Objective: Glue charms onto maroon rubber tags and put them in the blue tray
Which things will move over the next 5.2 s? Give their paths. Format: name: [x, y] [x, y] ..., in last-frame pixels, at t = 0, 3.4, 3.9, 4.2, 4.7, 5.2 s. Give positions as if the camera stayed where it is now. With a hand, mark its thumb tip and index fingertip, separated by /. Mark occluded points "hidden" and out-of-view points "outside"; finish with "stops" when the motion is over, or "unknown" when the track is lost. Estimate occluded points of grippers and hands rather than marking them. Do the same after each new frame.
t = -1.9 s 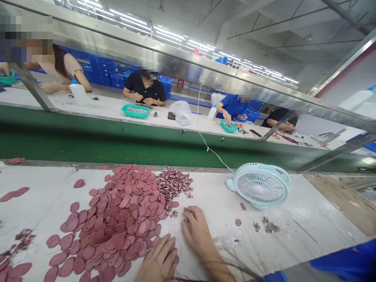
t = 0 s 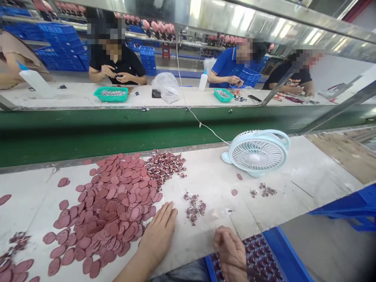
maroon oval rubber tag: hidden [173, 256] [174, 253] [169, 250] [163, 252] [165, 253]
left hand: [170, 224]/[176, 211] [168, 258]/[174, 246] [170, 255]/[174, 244] [165, 252]/[169, 241] [160, 253]/[163, 242] [164, 254]/[166, 242]

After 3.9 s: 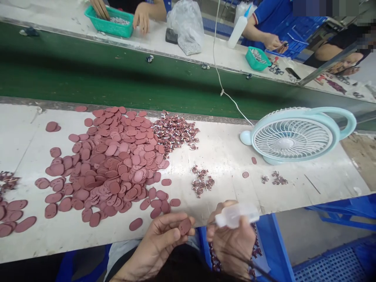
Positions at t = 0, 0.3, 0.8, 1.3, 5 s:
maroon oval rubber tag: [185, 226] [179, 221] [172, 222] [174, 222] hidden
left hand: [181, 228]/[184, 216] [176, 223]/[178, 211] [170, 224]/[172, 211] [173, 225]/[174, 212] [194, 237]/[189, 219]

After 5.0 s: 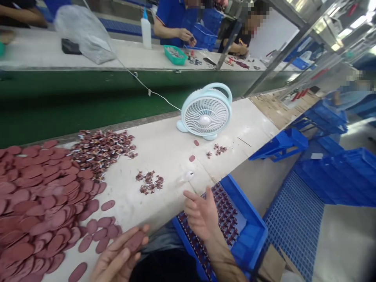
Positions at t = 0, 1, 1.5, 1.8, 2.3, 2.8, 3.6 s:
translucent glue bottle: [184, 178] hidden hidden hidden [168, 181] stops
maroon oval rubber tag: [135, 240] [119, 244] [119, 243] [124, 240] [114, 241] [103, 249] [121, 247]
small metal charm: hidden hidden hidden hidden hidden [153, 191] [128, 239]
left hand: [131, 245]/[133, 229] [112, 248]/[123, 231] [113, 245]/[123, 231] [116, 244]/[125, 228] [106, 242]/[116, 229] [95, 251]/[110, 235] [116, 253]/[120, 237]

